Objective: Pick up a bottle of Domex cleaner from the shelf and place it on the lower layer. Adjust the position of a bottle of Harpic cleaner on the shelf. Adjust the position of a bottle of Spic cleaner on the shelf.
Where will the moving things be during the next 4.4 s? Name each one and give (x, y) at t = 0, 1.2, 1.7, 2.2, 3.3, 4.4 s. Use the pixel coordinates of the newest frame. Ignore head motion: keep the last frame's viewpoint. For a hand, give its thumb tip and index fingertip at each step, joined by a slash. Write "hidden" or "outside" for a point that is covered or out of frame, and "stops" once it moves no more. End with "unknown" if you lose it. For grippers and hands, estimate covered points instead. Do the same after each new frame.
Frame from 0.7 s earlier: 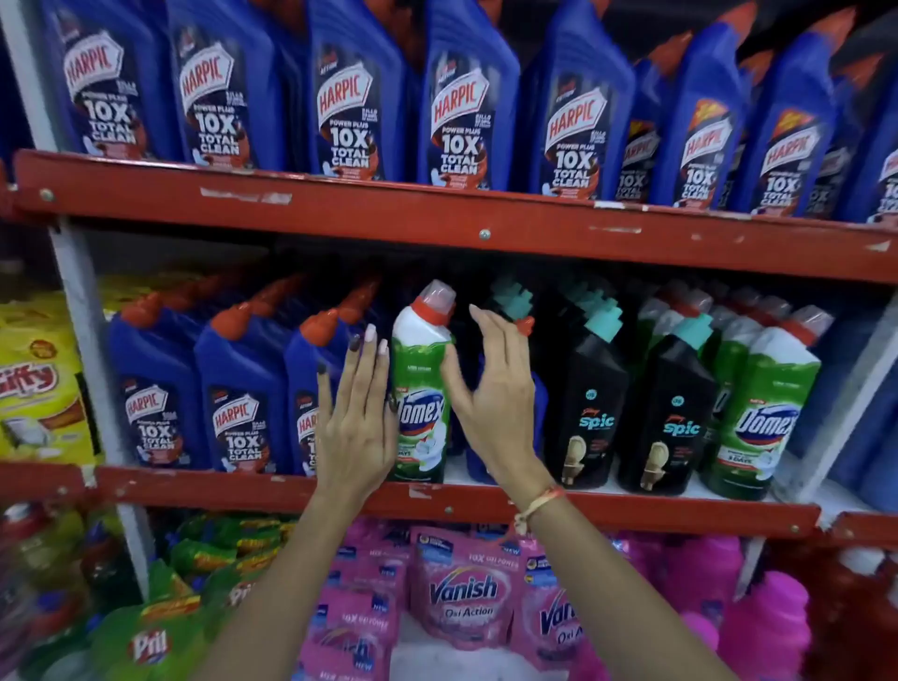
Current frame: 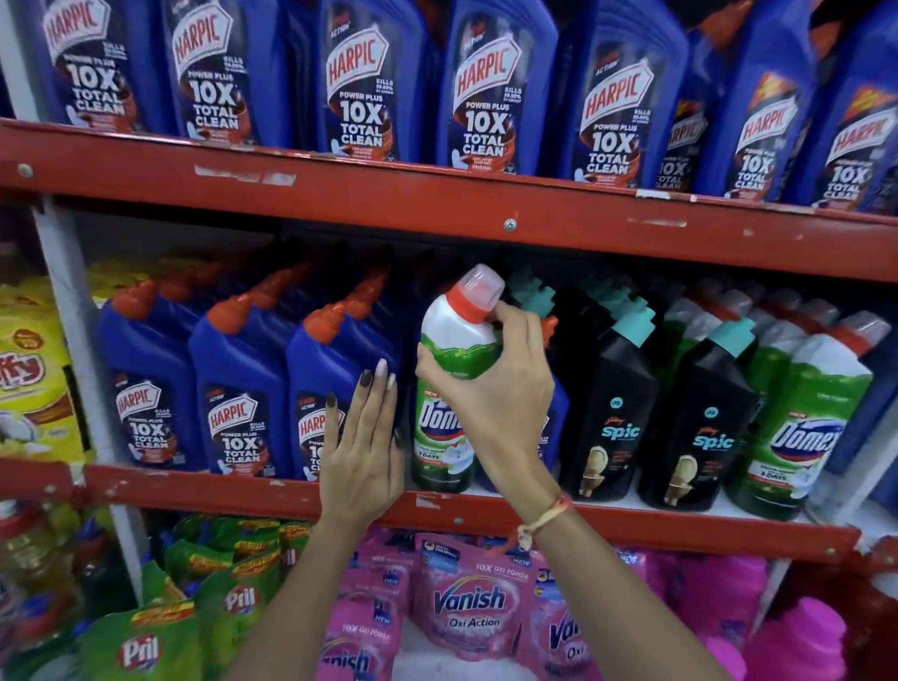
green Domex bottle: (452, 386) (486, 657) (508, 628) stops
blue Harpic bottle: (536, 410) (536, 410) (536, 410) (522, 409) (439, 409) (446, 402)
black Spic bottle: (704, 421) (704, 421) (704, 421) (704, 421) (704, 421) (728, 396)
left hand: (391, 424)/(385, 373) (418, 438)/(405, 388) (416, 441)/(408, 391) (417, 441)/(409, 390) (410, 441)/(396, 387) (465, 434)/(446, 378)
right hand: (425, 348)/(481, 309) (458, 643)/(506, 610) (515, 557)/(542, 540) (493, 363)/(542, 341) (413, 373)/(448, 351) (686, 398)/(780, 394)

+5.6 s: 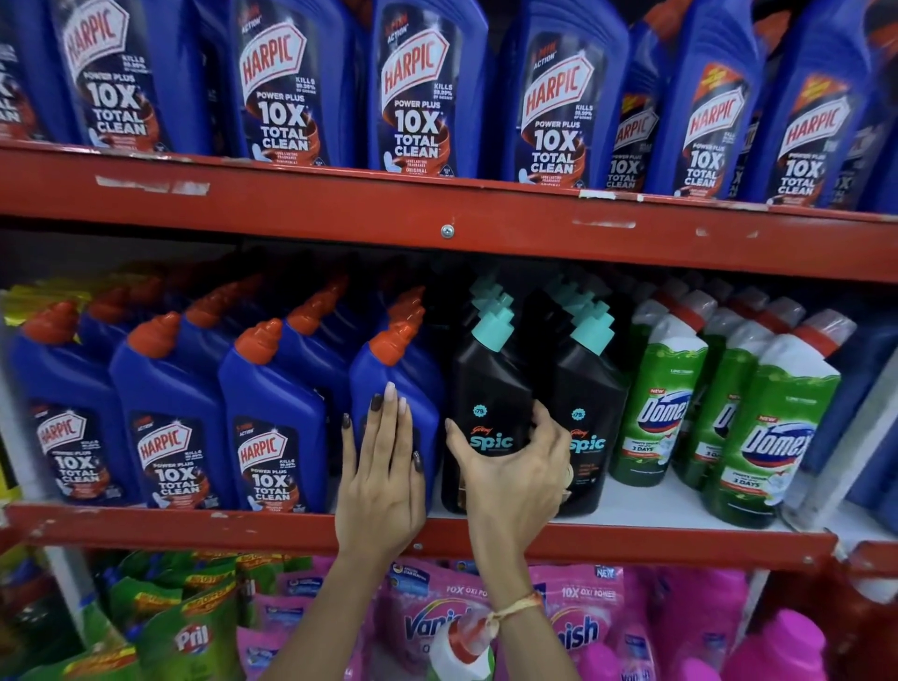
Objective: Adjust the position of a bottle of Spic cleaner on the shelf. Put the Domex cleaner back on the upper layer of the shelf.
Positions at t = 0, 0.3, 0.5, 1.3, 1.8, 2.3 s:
green Domex bottle: (460, 660) (460, 660) (460, 660) outside (543, 588) (695, 416)
right hand: (448, 419)/(534, 405) (452, 420)/(536, 401) (470, 444)/(535, 418) outside/(485, 668) (505, 583)/(575, 538) (661, 388)/(716, 380)

